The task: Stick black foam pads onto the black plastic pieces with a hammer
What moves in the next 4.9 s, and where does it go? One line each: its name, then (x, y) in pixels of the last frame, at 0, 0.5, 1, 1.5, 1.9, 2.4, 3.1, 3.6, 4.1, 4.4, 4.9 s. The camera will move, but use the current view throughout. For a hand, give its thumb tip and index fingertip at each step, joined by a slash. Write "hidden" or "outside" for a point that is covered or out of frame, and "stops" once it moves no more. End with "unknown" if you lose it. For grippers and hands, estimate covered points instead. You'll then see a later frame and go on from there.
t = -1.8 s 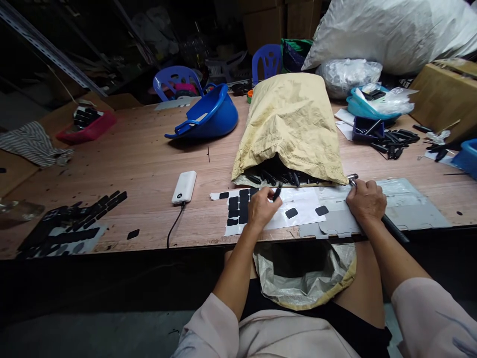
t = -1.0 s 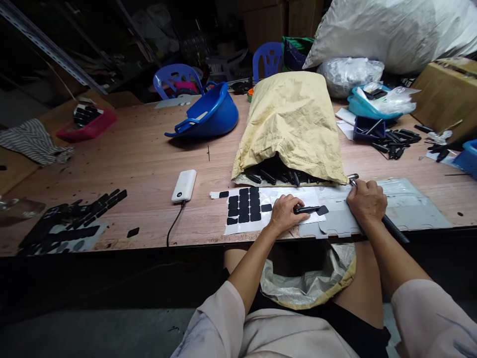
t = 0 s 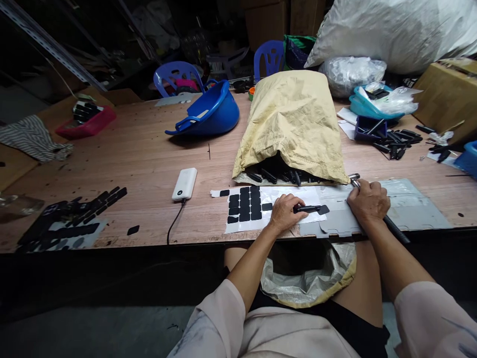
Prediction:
small hammer with yellow tip: (356, 184) (326, 211) (324, 209) (356, 187) (360, 185) (360, 185) (359, 185) (359, 185) (360, 186) (359, 195) (321, 212)
black plastic piece: (306, 209) (305, 207) (307, 207) (307, 207) (307, 207) (313, 263) hidden hidden hidden hidden hidden
black plastic piece: hidden hidden hidden hidden hidden hidden (257, 177) (279, 195) (305, 207) stops
left hand: (305, 214)/(304, 207) (306, 211)/(307, 206) (307, 211)/(307, 205) (307, 210)/(307, 206) (306, 211)/(305, 206) (314, 269)/(313, 261) (257, 179)/(262, 175) (279, 196)/(280, 191) (306, 211)/(306, 203) stops
right hand: (356, 186)/(358, 182) (330, 216)/(323, 205) (323, 217)/(317, 203) (356, 192)/(355, 182) (360, 187)/(361, 182) (359, 187)/(361, 182) (359, 188)/(360, 183) (359, 189)/(360, 184) (360, 189)/(361, 187) (357, 199)/(354, 192) (322, 216)/(317, 205)

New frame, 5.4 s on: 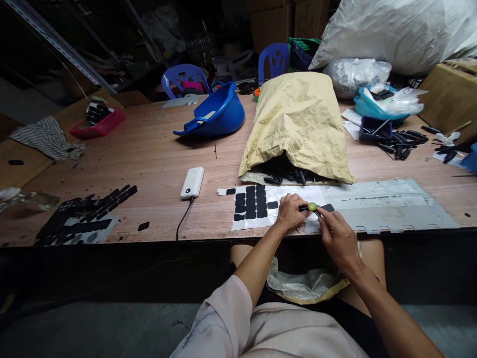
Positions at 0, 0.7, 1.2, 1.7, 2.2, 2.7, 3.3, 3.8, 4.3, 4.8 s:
small hammer with yellow tip: (318, 214) (370, 189) (371, 186) (371, 186) (369, 185) (372, 186) (327, 209) (327, 211) (374, 181) (364, 180)
black plastic piece: (304, 208) (310, 208) (332, 268) hidden hidden hidden hidden hidden hidden hidden
black plastic piece: hidden hidden hidden hidden (280, 185) (312, 207) (311, 207) (311, 207) (315, 207) (325, 226)
left hand: (311, 211)/(311, 206) (312, 212)/(311, 206) (327, 266)/(325, 258) (310, 236)/(313, 234) (285, 191)/(284, 186) (314, 214)/(312, 206) (314, 212)/(313, 207) (314, 212)/(314, 207) (316, 212)/(314, 208) (322, 231)/(322, 227)
right hand: (323, 216)/(317, 207) (367, 192)/(367, 184) (370, 190)/(371, 184) (370, 189)/(370, 184) (370, 189)/(371, 187) (371, 190)/(373, 186) (327, 214)/(322, 204) (331, 213)/(325, 204) (370, 182)/(371, 179) (363, 182)/(368, 180)

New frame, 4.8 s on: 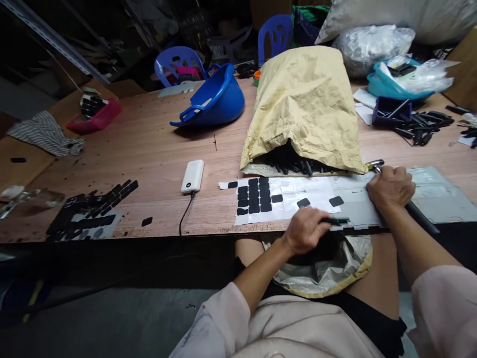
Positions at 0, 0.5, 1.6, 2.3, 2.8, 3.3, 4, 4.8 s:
small hammer with yellow tip: (377, 170) (378, 170) (376, 171) (376, 171) (377, 171) (377, 171) (378, 171) (389, 175)
black plastic piece: hidden hidden (305, 181) (317, 201) stops
left hand: (330, 226)/(330, 222) (311, 242)/(310, 249) (305, 186)/(304, 182) (316, 206)/(316, 199) stops
right hand: (376, 172)/(381, 170) (376, 173)/(379, 170) (376, 173)/(377, 171) (376, 174)/(377, 170) (377, 174)/(379, 170) (376, 174)/(379, 170) (378, 174)/(380, 171) (395, 183)/(393, 182)

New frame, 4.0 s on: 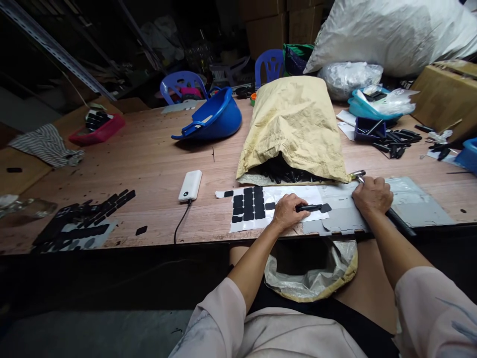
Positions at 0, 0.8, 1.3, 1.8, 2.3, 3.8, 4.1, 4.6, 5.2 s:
small hammer with yellow tip: (361, 180) (370, 183) (321, 209) (320, 215) (370, 182) (364, 181) (364, 181) (364, 181) (355, 195)
left hand: (307, 212)/(307, 205) (306, 212)/(306, 207) (307, 213)/(308, 207) (307, 212)/(308, 208) (308, 212)/(308, 208) (275, 171)/(280, 164) (270, 170)/(276, 165) (309, 213)/(309, 207) (309, 211)/(309, 206)
right hand: (361, 182)/(363, 180) (375, 190)/(374, 189) (328, 222)/(320, 208) (332, 227)/(321, 212) (372, 187)/(374, 182) (367, 187)/(369, 185) (367, 187)/(369, 185) (367, 188)/(368, 185) (356, 205)/(352, 196)

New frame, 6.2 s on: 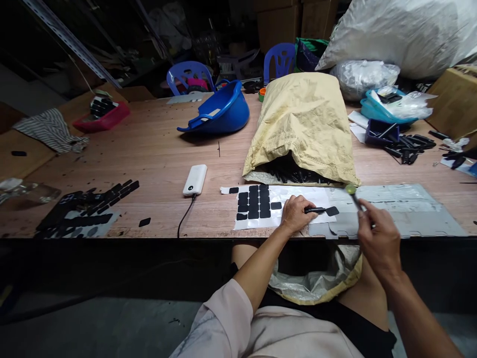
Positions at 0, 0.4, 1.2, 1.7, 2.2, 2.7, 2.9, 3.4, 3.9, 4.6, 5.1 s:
small hammer with yellow tip: (357, 201) (371, 184) (370, 184) (370, 184) (369, 184) (369, 185) (369, 185) (371, 185) (336, 213) (330, 215) (370, 197)
left hand: (315, 214)/(315, 209) (316, 213)/(315, 208) (328, 265)/(327, 262) (283, 174)/(286, 167) (285, 175)/(287, 172) (312, 212)/(315, 204) (309, 214)/(310, 204) (315, 215)/(314, 207) stops
right hand: (360, 212)/(356, 198) (375, 190)/(375, 186) (373, 190)/(374, 188) (373, 190)/(373, 188) (372, 191)/(372, 187) (371, 190)/(372, 187) (371, 191)/(372, 187) (375, 190)/(373, 186) (340, 224)/(333, 213) (334, 226)/(327, 214) (372, 205)/(372, 195)

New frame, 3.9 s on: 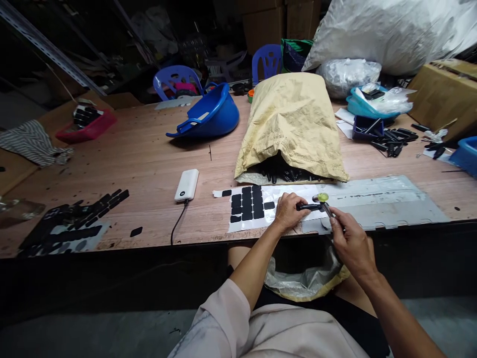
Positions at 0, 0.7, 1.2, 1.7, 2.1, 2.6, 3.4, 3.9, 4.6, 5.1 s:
small hammer with yellow tip: (328, 209) (322, 211) (360, 191) (362, 184) (363, 184) (361, 184) (361, 184) (329, 208) (328, 209) (364, 180)
black plastic piece: (308, 207) (306, 206) (310, 207) (312, 215) hidden hidden hidden hidden hidden hidden
left hand: (308, 211)/(307, 206) (308, 212)/(307, 206) (308, 212)/(307, 207) (314, 222)/(312, 218) (307, 273)/(303, 257) (278, 177)/(272, 177) (308, 210)/(307, 205) stops
right hand: (332, 219)/(325, 209) (327, 221)/(320, 210) (362, 198)/(362, 189) (365, 189)/(366, 185) (365, 189)/(366, 185) (365, 189)/(365, 185) (365, 189)/(366, 187) (334, 216)/(328, 208) (335, 217)/(328, 205) (365, 184)/(365, 177)

